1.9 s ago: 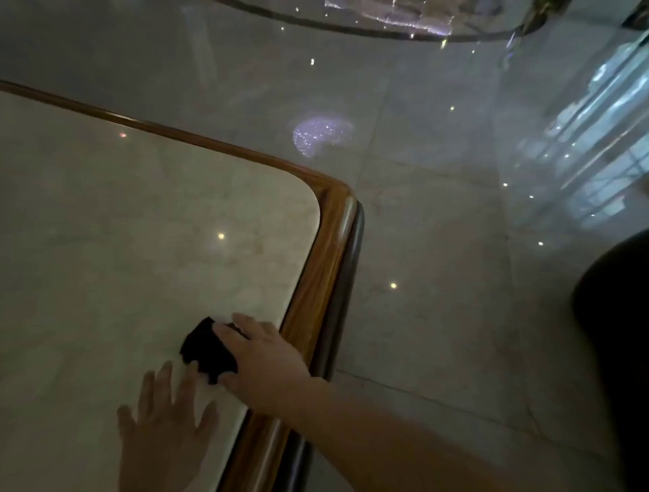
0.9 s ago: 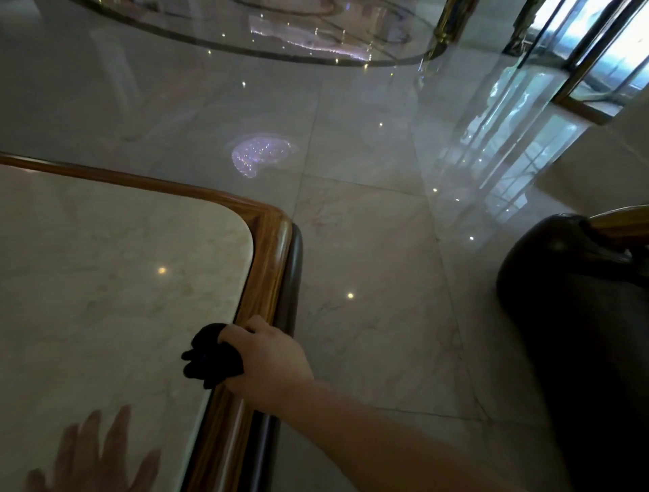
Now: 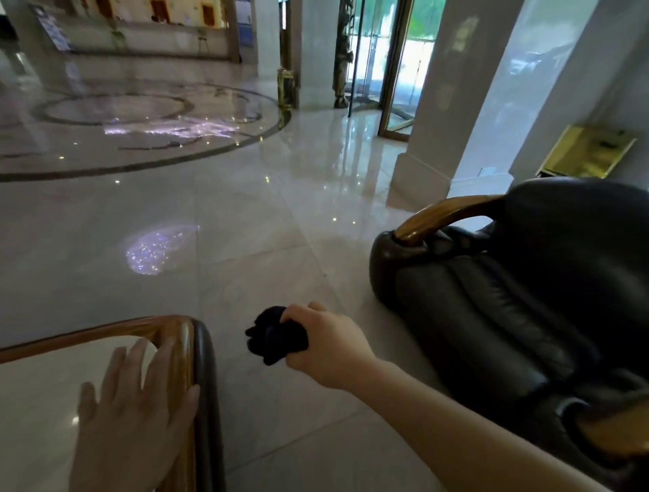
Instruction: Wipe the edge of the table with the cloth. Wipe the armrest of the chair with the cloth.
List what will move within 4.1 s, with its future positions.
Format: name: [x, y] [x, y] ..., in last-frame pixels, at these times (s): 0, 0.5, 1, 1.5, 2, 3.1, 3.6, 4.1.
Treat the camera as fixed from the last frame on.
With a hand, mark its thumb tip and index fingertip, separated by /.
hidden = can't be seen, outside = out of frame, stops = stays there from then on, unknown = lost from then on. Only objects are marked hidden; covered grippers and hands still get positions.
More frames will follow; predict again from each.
dark cloth: [276, 336] [479, 314] outside outside outside outside outside outside
left hand: [203, 380]/[165, 358] [402, 340]/[348, 308] [632, 367]/[556, 312] outside outside outside outside outside
right hand: [284, 353]/[280, 325] [489, 335]/[484, 303] outside outside outside outside outside outside

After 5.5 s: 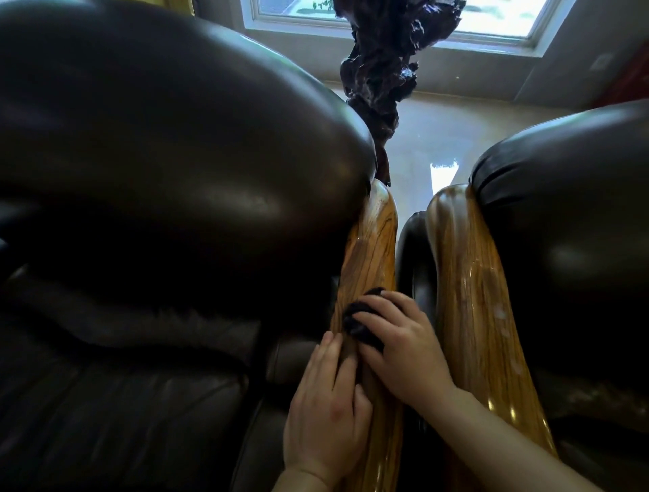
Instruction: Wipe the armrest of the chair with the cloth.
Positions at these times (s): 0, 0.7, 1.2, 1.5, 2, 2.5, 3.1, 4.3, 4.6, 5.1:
dark cloth: [363, 318] [350, 292] [370, 248] [357, 262] [356, 269] [389, 288] [339, 285] [367, 407] [320, 341] [321, 400]
left hand: [356, 385]/[354, 349] [355, 388]/[354, 353] [359, 386]/[356, 354] [361, 387]/[355, 353] [365, 388]/[354, 357] [365, 388]/[354, 357] [363, 386]/[354, 357] outside/[346, 473] outside outside
right hand: [358, 338]/[352, 314] [334, 308]/[332, 285] [357, 262]/[364, 241] [347, 274]/[346, 251] [344, 285]/[349, 261] [374, 294]/[392, 270] [328, 302]/[327, 282] [354, 446]/[347, 395] [301, 368]/[304, 340] [316, 435]/[308, 392]

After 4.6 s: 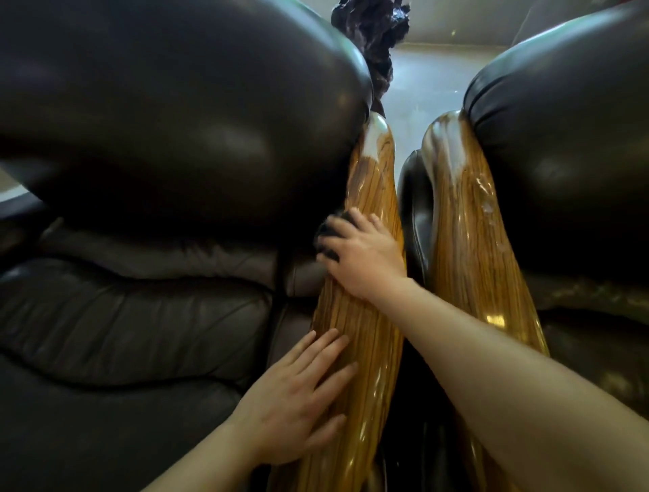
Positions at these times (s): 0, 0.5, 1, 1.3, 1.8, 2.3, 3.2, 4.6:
dark cloth: [334, 235] [338, 279] [355, 313] [388, 297] [479, 360] [512, 264] [502, 225] [475, 190]
left hand: [344, 415]/[356, 363] [315, 398]/[323, 369] [330, 392]/[336, 355] [341, 362]/[342, 334] [416, 288]/[415, 258] [423, 240]/[409, 203] [409, 221]/[387, 186] [404, 223]/[387, 191]
right hand: [319, 255]/[319, 239] [336, 302]/[326, 275] [345, 341]/[337, 309] [373, 316]/[384, 278] [463, 385]/[483, 328] [499, 268]/[518, 242] [487, 227]/[507, 208] [456, 192]/[468, 176]

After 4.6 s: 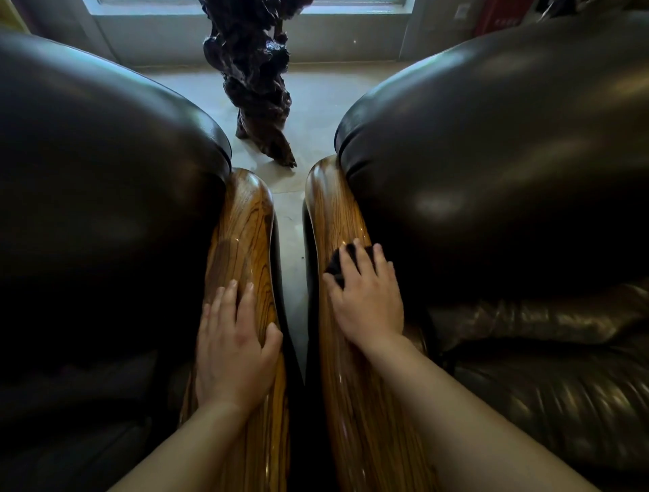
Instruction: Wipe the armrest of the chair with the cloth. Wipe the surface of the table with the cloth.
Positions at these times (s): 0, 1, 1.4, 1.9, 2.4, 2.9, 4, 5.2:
dark cloth: [348, 263] [302, 232] [323, 245] [327, 294] [358, 447] outside hidden hidden
left hand: [272, 323]/[248, 284] [269, 325]/[250, 286] [268, 326]/[252, 288] [266, 323]/[248, 286] [270, 323]/[246, 285] outside/[228, 462] unknown
right hand: [326, 273]/[341, 245] [300, 236]/[287, 222] [315, 251]/[311, 231] [323, 308]/[316, 285] [355, 483]/[340, 449] outside unknown

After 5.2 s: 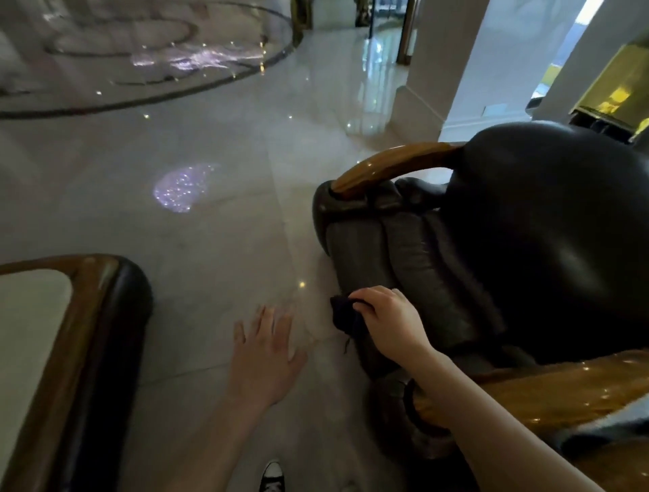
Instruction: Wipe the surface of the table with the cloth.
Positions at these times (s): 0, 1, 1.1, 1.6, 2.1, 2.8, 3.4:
dark cloth: [348, 315] [21, 419] outside outside outside outside outside
left hand: [302, 346]/[287, 312] outside outside outside outside outside outside
right hand: [360, 301]/[350, 294] [27, 394]/[16, 399] outside outside outside outside outside

